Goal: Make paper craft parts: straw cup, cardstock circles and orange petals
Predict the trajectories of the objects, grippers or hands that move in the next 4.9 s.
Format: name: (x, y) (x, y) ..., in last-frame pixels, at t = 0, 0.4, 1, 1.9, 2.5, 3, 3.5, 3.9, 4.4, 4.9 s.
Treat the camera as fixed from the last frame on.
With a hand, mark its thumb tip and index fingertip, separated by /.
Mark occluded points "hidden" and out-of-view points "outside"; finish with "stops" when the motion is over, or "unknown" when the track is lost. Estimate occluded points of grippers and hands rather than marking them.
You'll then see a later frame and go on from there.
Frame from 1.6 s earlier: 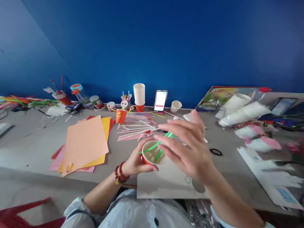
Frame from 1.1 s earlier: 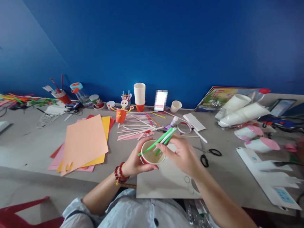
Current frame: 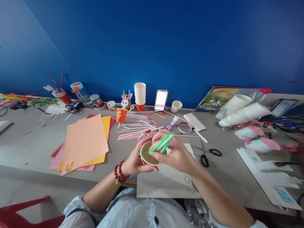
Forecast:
red paper cup: (150, 155) (150, 155) (150, 154) (154, 157) (153, 158) (152, 162) (152, 162) (151, 160) (151, 157) (151, 157)
green and white straw bundle: (162, 143) (166, 146) (164, 143) (159, 137) (159, 138) (157, 149) (162, 151) (163, 149) (153, 138) (149, 138)
left hand: (157, 174)/(151, 137) (157, 173)/(150, 135) (157, 172)/(150, 135) (156, 174)/(153, 141) (157, 177)/(156, 148) (156, 179)/(155, 152) (156, 179)/(152, 148) (156, 178)/(151, 146) stops
right hand: (153, 151)/(153, 153) (151, 152)/(150, 153) (151, 152)/(149, 148) (158, 148)/(157, 148) (159, 147)/(156, 150) (157, 157)/(158, 156) (155, 158)/(155, 157) (155, 156)/(156, 157) (158, 150)/(152, 147) (156, 151)/(148, 147)

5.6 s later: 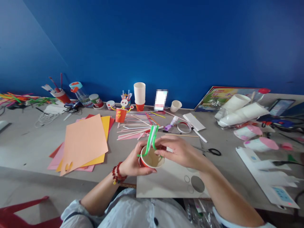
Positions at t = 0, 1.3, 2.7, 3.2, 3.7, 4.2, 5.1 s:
red paper cup: (151, 157) (154, 150) (157, 155) (156, 156) (154, 155) (155, 152) (155, 152)
green and white straw bundle: (152, 138) (134, 127) (138, 129) (137, 129) (130, 129) (129, 129) (130, 124)
left hand: (155, 176)/(152, 145) (149, 145)/(153, 147) (156, 151)/(154, 156) (154, 152)/(154, 158) (153, 150)/(153, 158) (154, 149)/(157, 154) (156, 149)/(159, 152)
right hand: (156, 151)/(151, 150) (151, 158)/(154, 134) (145, 166)/(147, 140) (147, 163)/(146, 141) (149, 162)/(147, 141) (150, 161)/(148, 138) (149, 160)/(148, 139)

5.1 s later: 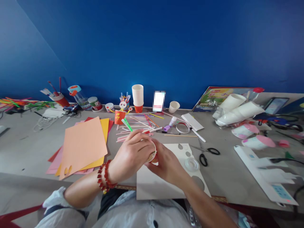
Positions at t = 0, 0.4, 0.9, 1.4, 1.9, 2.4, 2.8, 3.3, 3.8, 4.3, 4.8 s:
green and white straw bundle: (128, 126) (131, 126) (136, 127) (134, 129) (133, 129) (134, 129) (136, 129) (133, 129) stops
left hand: (154, 149)/(157, 152) (153, 149)/(154, 150) (154, 150)/(157, 151) (151, 150)/(153, 157) (149, 150)/(153, 156) (150, 150)/(153, 159) (149, 151)/(156, 155) (147, 150)/(153, 155) (146, 150)/(153, 148) (146, 150)/(152, 151) (145, 150)/(151, 153)

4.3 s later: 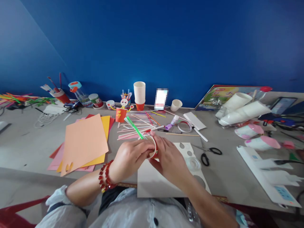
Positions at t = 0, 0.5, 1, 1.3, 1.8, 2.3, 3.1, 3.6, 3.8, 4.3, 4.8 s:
green and white straw bundle: (135, 128) (134, 127) (135, 124) (135, 126) (136, 126) (136, 125) (129, 130) (132, 129) (132, 129) (146, 123) (155, 123)
left hand: (148, 150)/(154, 151) (147, 150)/(153, 153) (148, 146)/(154, 146) (148, 149)/(154, 149) (149, 148)/(156, 151) (148, 147)/(154, 147) (149, 149)/(154, 152) (147, 149)/(155, 150) (147, 149)/(154, 151) (145, 150)/(150, 146) (153, 153)/(137, 129)
right hand: (152, 156)/(150, 134) (147, 159)/(146, 138) (148, 156)/(148, 134) (151, 154)/(149, 134) (151, 155)/(149, 135) (153, 153)/(151, 134) (150, 158)/(148, 135) (154, 153)/(150, 133) (154, 153)/(150, 133) (149, 151)/(154, 132) (153, 156)/(154, 134)

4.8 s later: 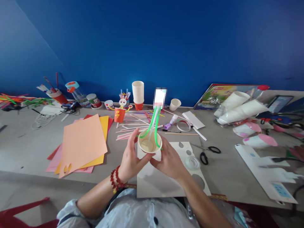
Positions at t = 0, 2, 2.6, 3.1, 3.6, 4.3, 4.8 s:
red paper cup: (150, 143) hidden (143, 144) (140, 140) (145, 141) (153, 145) (150, 152)
green and white straw bundle: (154, 123) (151, 130) (147, 128) (145, 125) (153, 129) (159, 130) (168, 124)
right hand: (152, 156)/(153, 134) (162, 153)/(161, 159) (159, 151)/(155, 153) (154, 144)/(153, 142) (148, 151)/(153, 130) (149, 147)/(155, 136) (146, 151)/(143, 141)

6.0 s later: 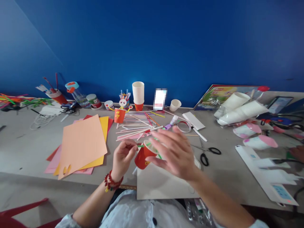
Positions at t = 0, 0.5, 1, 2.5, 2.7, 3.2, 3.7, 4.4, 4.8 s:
red paper cup: (145, 156) (150, 156) (153, 153) (153, 157) (154, 157) (154, 157) (152, 157) (151, 154) (151, 154)
green and white straw bundle: (157, 148) (157, 137) (160, 136) (159, 141) (159, 140) (158, 141) (158, 141) (155, 146) (153, 142)
left hand: (136, 147)/(136, 148) (135, 148)/(135, 148) (141, 149)/(143, 147) (144, 155)/(147, 142) (145, 158)/(147, 143) (150, 164)/(151, 142) (150, 159)/(151, 143) (149, 159)/(148, 139) (147, 160)/(145, 137)
right hand: (149, 154)/(147, 139) (149, 157)/(156, 130) (148, 154)/(155, 131) (158, 137)/(155, 135) (157, 136)/(157, 139) (156, 136)/(154, 134) (157, 137)/(156, 131) (152, 143)/(152, 140) (157, 140)/(153, 137)

